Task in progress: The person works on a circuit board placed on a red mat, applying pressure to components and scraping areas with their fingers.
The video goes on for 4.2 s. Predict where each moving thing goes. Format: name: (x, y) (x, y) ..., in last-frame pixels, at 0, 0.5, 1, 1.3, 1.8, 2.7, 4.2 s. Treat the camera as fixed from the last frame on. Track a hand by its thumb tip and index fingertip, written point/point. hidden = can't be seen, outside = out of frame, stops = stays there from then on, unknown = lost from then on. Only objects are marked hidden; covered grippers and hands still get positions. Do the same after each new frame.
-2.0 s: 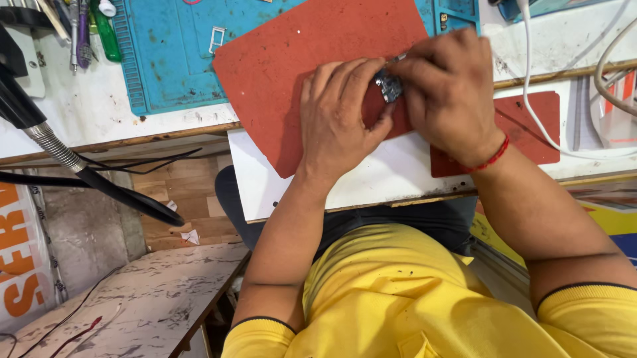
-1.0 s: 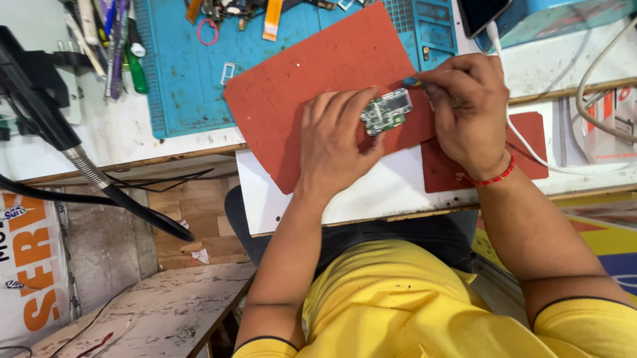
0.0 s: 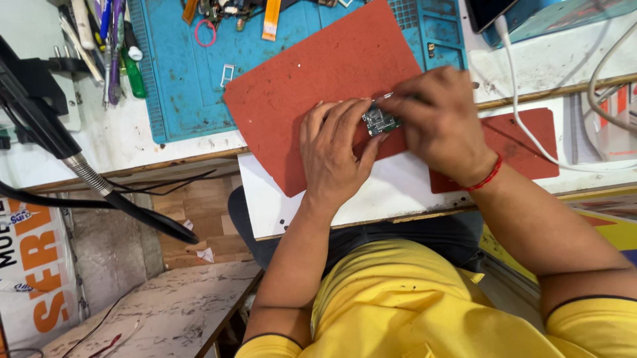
small green circuit board: (382, 117) (380, 108) (385, 104) (387, 113) (390, 110) (389, 112) (383, 118)
blue and green toothbrush: (380, 100) (398, 110) (395, 111) (390, 100) (404, 91) (407, 91) (401, 96)
right hand: (402, 110)/(379, 102) (393, 126)/(374, 115) (401, 124)/(382, 118) (423, 103)/(397, 97) (428, 92)/(412, 86) (429, 93)/(408, 89) (404, 110)/(384, 97)

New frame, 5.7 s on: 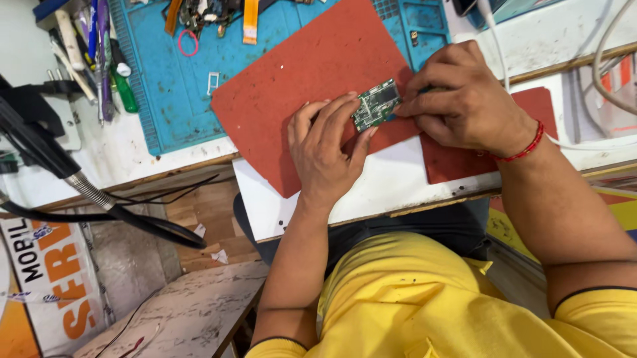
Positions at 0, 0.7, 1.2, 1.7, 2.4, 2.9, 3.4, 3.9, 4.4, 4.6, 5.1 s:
small green circuit board: (376, 105) (374, 105) (374, 106) (371, 106) (368, 105) (368, 115) (369, 112) (360, 104) (367, 103) stops
blue and green toothbrush: (410, 99) (394, 113) (382, 101) (368, 112) (385, 108) (363, 106) (365, 93) (377, 110) (384, 109) (387, 82) (387, 96)
right hand: (422, 115)/(406, 116) (416, 114)/(401, 114) (411, 104)/(391, 103) (400, 120)/(371, 110) (387, 121)/(364, 118) (395, 106)/(368, 101) (397, 99)/(370, 93) (386, 125)/(361, 125) (390, 124)/(369, 125) (417, 79)/(394, 77) (415, 90)/(396, 93)

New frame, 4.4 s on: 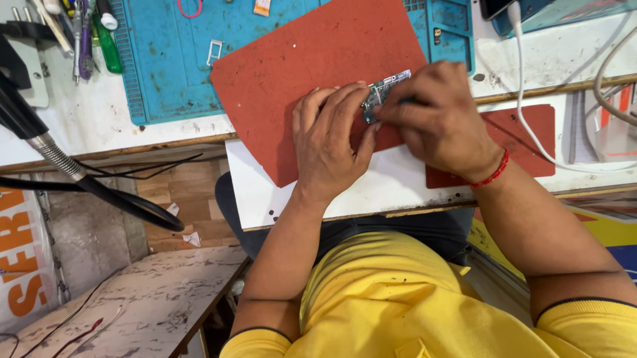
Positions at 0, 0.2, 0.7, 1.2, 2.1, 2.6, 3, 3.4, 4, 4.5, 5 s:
blue and green toothbrush: (398, 103) (405, 76) (403, 90) (392, 97) (390, 106) (396, 105) (397, 105) (411, 75) (375, 94) (371, 87) (390, 76)
left hand: (374, 124)/(364, 88) (378, 121)/(366, 88) (378, 124)/(367, 90) (379, 124)/(371, 90) (374, 126)/(364, 84) (378, 126)/(361, 77) (381, 124)/(364, 82) (382, 123)/(360, 88) (378, 122)/(355, 83) (374, 120)/(357, 81) (382, 118)/(358, 77)
right hand: (400, 120)/(382, 118) (435, 77)/(414, 71) (432, 88)/(414, 88) (413, 105)/(393, 99) (394, 120)/(371, 112) (397, 118)/(381, 111) (400, 120)/(386, 116) (440, 77)/(421, 72) (401, 98)/(382, 92) (402, 96)/(374, 85) (423, 82)/(399, 82)

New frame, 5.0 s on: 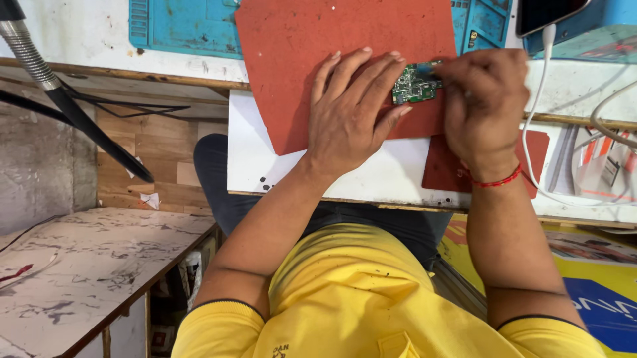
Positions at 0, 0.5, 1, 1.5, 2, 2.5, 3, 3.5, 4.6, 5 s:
blue and green toothbrush: (426, 69) (438, 63) (445, 60) (418, 86) (403, 87) (425, 77) (413, 85) (425, 81) (430, 70) (407, 92)
left hand: (409, 108)/(402, 58) (409, 108)/(401, 64) (410, 108)/(402, 64) (407, 108)/(402, 62) (400, 108)/(400, 62) (404, 110)/(398, 66) stops
right hand: (454, 83)/(436, 76) (463, 74)/(447, 65) (473, 68)/(456, 59) (448, 95)/(430, 86) (428, 101)/(407, 87) (453, 91)/(434, 76) (441, 93)/(421, 83) (450, 89)/(435, 85) (456, 87)/(442, 80) (436, 106)/(419, 95)

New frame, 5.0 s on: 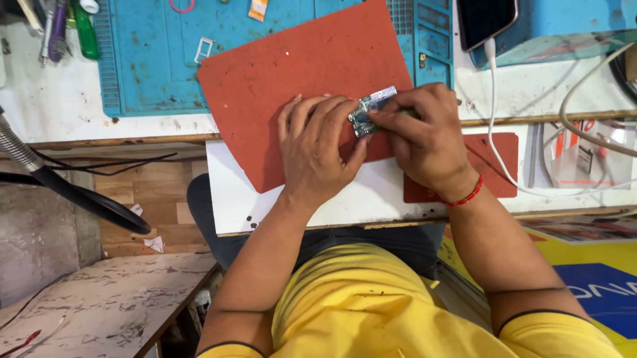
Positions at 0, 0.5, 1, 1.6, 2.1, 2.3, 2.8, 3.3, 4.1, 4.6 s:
blue and green toothbrush: (366, 117) (378, 117) (394, 96) (390, 122) (380, 108) (384, 97) (378, 119) (378, 100) (389, 94) (383, 104)
right hand: (396, 126)/(377, 120) (382, 134)/(361, 123) (421, 102)/(404, 99) (418, 125)/(404, 123) (412, 118)/(392, 108) (409, 104)/(389, 93) (374, 135)/(355, 126) (400, 106)/(383, 97) (417, 96)/(403, 95) (399, 140)/(386, 109)

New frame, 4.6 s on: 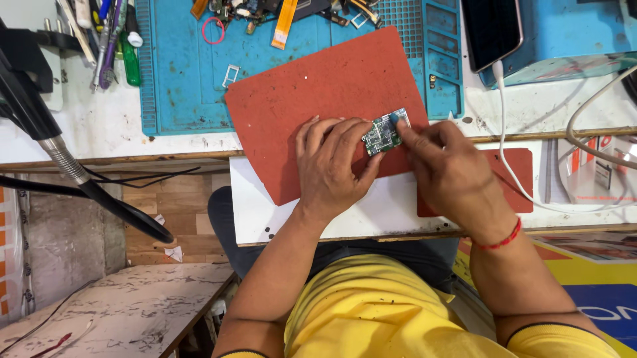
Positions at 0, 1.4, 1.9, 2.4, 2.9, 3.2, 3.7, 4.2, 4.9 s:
blue and green toothbrush: (396, 120) (409, 157) (412, 134) (404, 153) (396, 119) (406, 113) (393, 111) (408, 117) (390, 125)
right hand: (412, 155)/(398, 126) (403, 162)/(400, 132) (408, 145)/(408, 115) (400, 162)/(395, 132) (430, 120)/(408, 107) (430, 116)/(411, 106) (418, 116)/(401, 108) (403, 131)/(381, 121) (412, 126)/(394, 123)

